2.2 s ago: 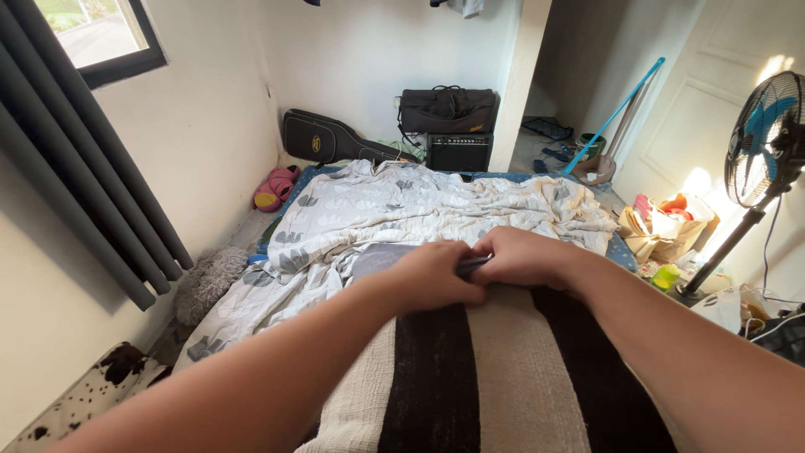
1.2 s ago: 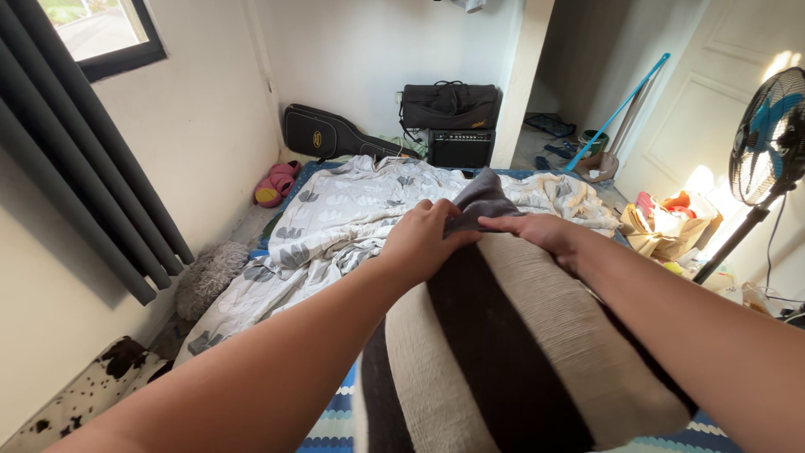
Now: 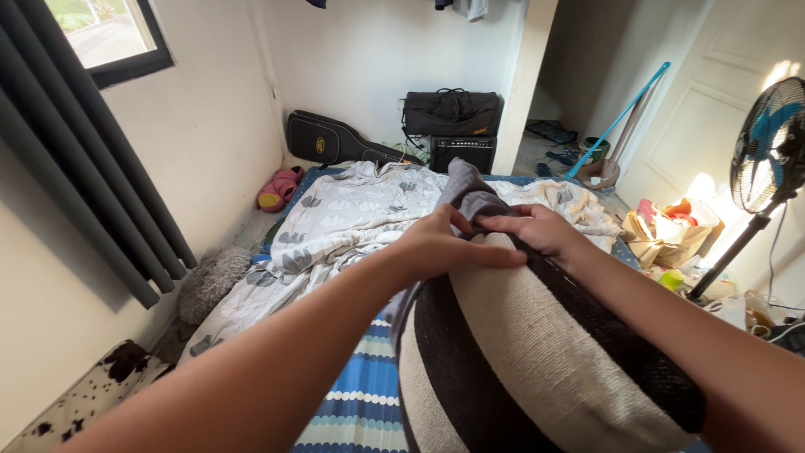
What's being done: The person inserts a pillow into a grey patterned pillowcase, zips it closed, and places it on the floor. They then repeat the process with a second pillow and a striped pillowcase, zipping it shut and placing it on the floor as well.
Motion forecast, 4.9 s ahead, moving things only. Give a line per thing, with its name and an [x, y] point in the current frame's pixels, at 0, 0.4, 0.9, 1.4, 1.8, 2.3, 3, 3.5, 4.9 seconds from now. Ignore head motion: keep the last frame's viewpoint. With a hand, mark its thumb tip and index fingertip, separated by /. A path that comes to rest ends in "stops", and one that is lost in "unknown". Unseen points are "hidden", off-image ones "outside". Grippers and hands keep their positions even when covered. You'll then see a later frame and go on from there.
brown and beige striped pillow: [535, 359] [503, 353] [467, 333] [447, 344] [471, 346] [469, 353] [465, 361] [467, 336] [483, 308]
grey zippered pillowcase: [469, 195] [459, 201] [451, 177] [459, 196] [464, 217] [469, 234] [450, 235] [446, 187] [466, 164]
left hand: [502, 261]/[459, 235] [458, 253]/[448, 237] [441, 210]/[424, 203] [423, 216]/[411, 204] [444, 233]/[443, 210] [449, 256]/[456, 235] [442, 253]/[415, 246] [421, 201]/[424, 182] [463, 167]/[455, 152]
right hand: [485, 221]/[503, 213] [497, 212]/[493, 223] [501, 219]/[492, 217] [467, 242]/[474, 223] [483, 255]/[483, 255] [487, 274]/[488, 283] [464, 274]/[479, 249] [486, 241]/[478, 228] [488, 213]/[489, 204]

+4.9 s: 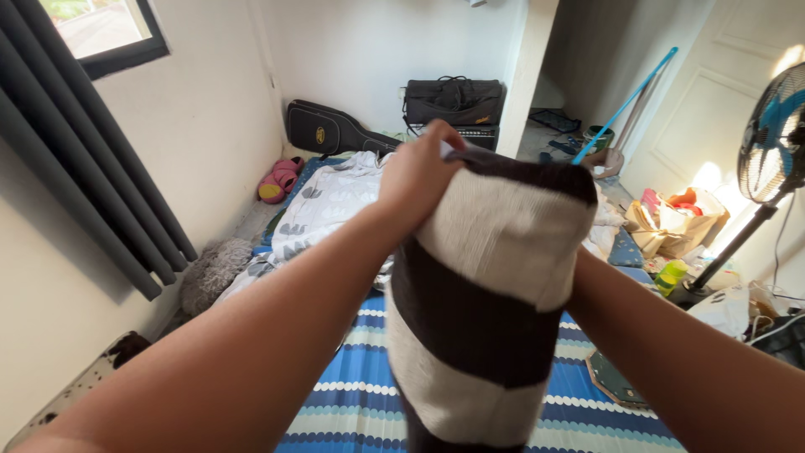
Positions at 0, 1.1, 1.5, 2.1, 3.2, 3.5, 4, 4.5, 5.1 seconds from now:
brown and beige striped pillow: [484, 302] [489, 304] [521, 299] [478, 279] [510, 332] [474, 330] [452, 334] [442, 319] [459, 290]
grey zippered pillowcase: [468, 155] [452, 146] [497, 164] [571, 255] [451, 230] [454, 218] [437, 220] [459, 204] [491, 167]
left hand: [465, 158]/[456, 142] [448, 155]/[430, 140] [485, 174]/[477, 151] [426, 209]/[468, 229] [455, 266]/[437, 289] [414, 254]/[419, 249] [403, 248]/[409, 241] [424, 237]/[405, 247] [390, 310]/[412, 316]
right hand: [490, 204]/[491, 195] [495, 159]/[475, 150] [518, 172]/[510, 156] [553, 156]/[548, 133] [528, 210]/[514, 200] [521, 197]/[506, 201] [503, 231]/[489, 218] [510, 192]/[508, 190] [540, 155]/[535, 150]

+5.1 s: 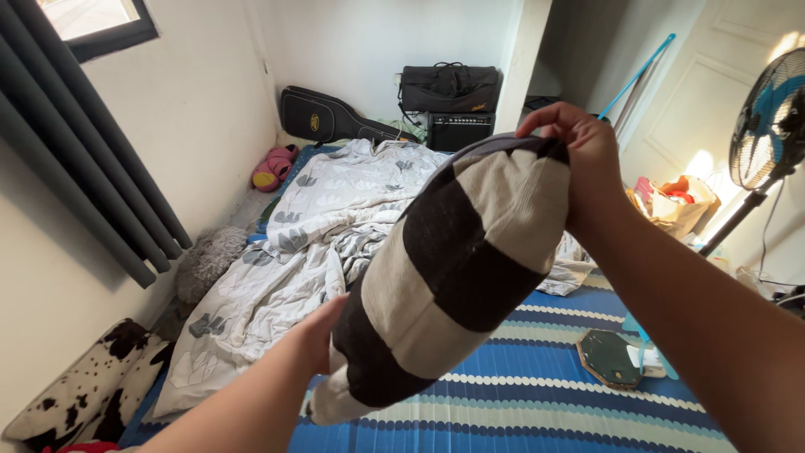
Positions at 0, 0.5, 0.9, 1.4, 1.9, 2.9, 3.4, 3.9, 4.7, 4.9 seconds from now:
brown and beige striped pillow: [447, 271] [436, 254] [436, 256] [446, 237] [455, 248] [437, 279] [447, 309] [437, 308] [443, 318] [447, 322]
grey zippered pillowcase: [478, 148] [535, 160] [514, 225] [490, 301] [429, 266] [309, 198] [341, 253] [354, 173] [376, 191] [447, 184]
left hand: [379, 292]/[401, 298] [333, 207]/[359, 207] [305, 245]/[330, 247] [309, 231]/[331, 222] [323, 229]/[334, 228] [413, 194]/[401, 189] [402, 200]/[397, 196] [433, 188]/[439, 152] [480, 214]/[471, 195] [423, 196]/[437, 154]
right hand: [525, 135]/[521, 130] [553, 164]/[537, 158] [556, 193]/[540, 181] [551, 206]/[537, 191] [542, 220]/[530, 198] [495, 252]/[490, 168] [428, 271]/[431, 242] [436, 232]/[446, 208] [453, 221]/[445, 214] [452, 206]/[441, 197]

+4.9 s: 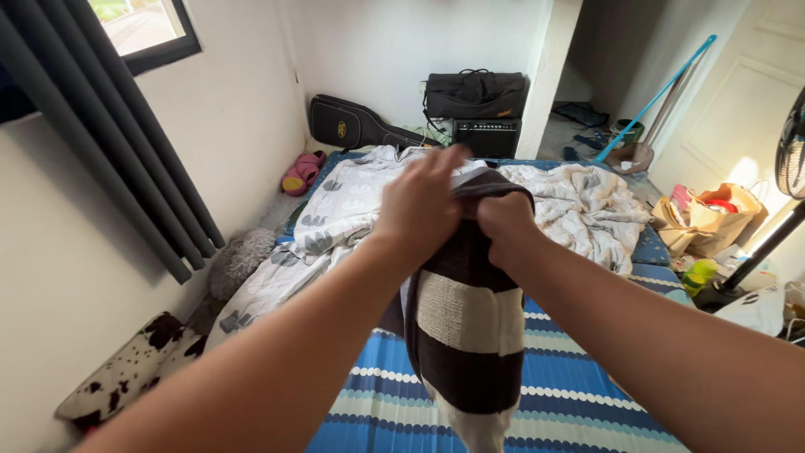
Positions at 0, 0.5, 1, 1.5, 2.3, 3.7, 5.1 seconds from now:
brown and beige striped pillow: [468, 321] [503, 333] [478, 284] [436, 267] [514, 339] hidden hidden
grey zippered pillowcase: [472, 186] [435, 244] [394, 357] [379, 300] [442, 309] [414, 272] [483, 313]
left hand: [448, 196]/[462, 157] [476, 244]/[483, 235] [437, 176]/[434, 181] [421, 212]/[423, 199] [466, 198]/[464, 197] [454, 147]/[445, 160] [422, 270]/[394, 236]
right hand: [476, 209]/[466, 200] [546, 194]/[542, 188] [517, 241]/[485, 190] [465, 264]/[447, 239] [470, 247]/[473, 233] [477, 260]/[466, 236] [496, 205]/[484, 203]

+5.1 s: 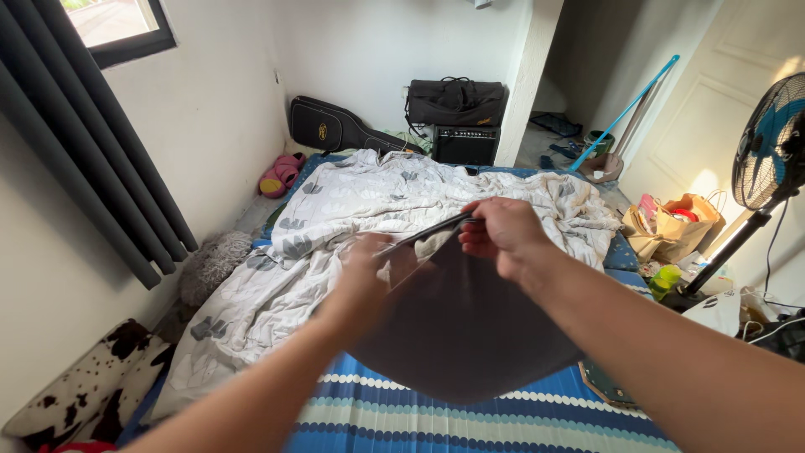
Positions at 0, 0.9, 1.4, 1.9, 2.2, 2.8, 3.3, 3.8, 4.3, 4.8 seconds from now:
brown and beige striped pillow: hidden [458, 223] [493, 269] [512, 234] [495, 224] hidden hidden hidden [510, 300] [522, 301]
grey zippered pillowcase: [465, 321] [510, 310] [537, 317] [510, 300] [453, 276] [392, 289] [405, 318] [419, 331] [434, 313] [447, 322]
left hand: [405, 277]/[378, 242] [435, 302]/[412, 242] [420, 327]/[397, 287] [398, 230]/[403, 240] [432, 179]/[438, 181] [419, 182]/[418, 184] [422, 174]/[431, 187] [437, 224]/[428, 215] [435, 211]/[429, 209] [453, 198]/[441, 199]
right hand: [479, 213]/[468, 211] [574, 156]/[573, 158] [629, 167]/[632, 168] [694, 211]/[693, 209] [609, 249]/[609, 246] [400, 255]/[416, 221] [436, 227]/[442, 231] [440, 241]/[439, 239] [449, 220]/[443, 206] [465, 183]/[478, 192]

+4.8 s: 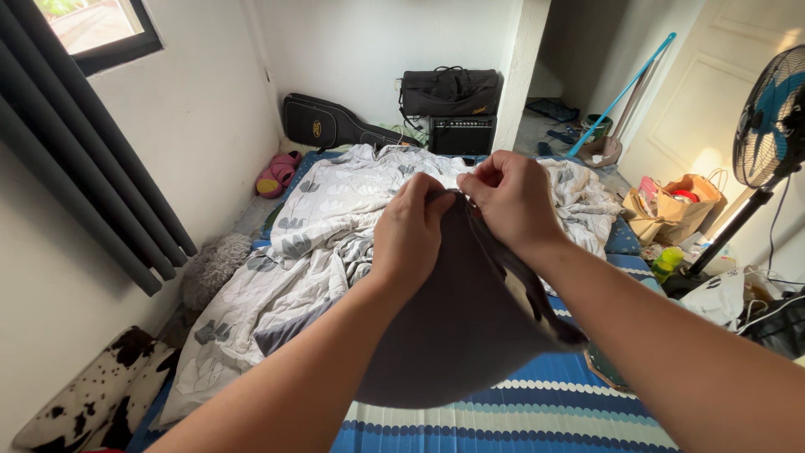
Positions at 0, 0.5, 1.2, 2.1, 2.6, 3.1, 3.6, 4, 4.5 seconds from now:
grey zippered pillowcase: [447, 321] [443, 278] [428, 266] [391, 259] [353, 264] [400, 245] [495, 186] [536, 142] [542, 105]
left hand: [447, 194]/[435, 195] [419, 148]/[409, 157] [411, 96]/[401, 111] [312, 99]/[326, 120] [289, 114]/[299, 128] [386, 246]/[391, 178] [485, 179]/[481, 147] [528, 134]/[525, 106] [537, 96]/[540, 72]
right hand: [459, 177]/[472, 187] [472, 195]/[476, 208] [494, 199]/[505, 207] [548, 225]/[563, 221] [402, 262]/[410, 231] [409, 232]/[425, 206] [500, 173]/[508, 151] [541, 130]/[549, 109] [549, 91]/[558, 74]

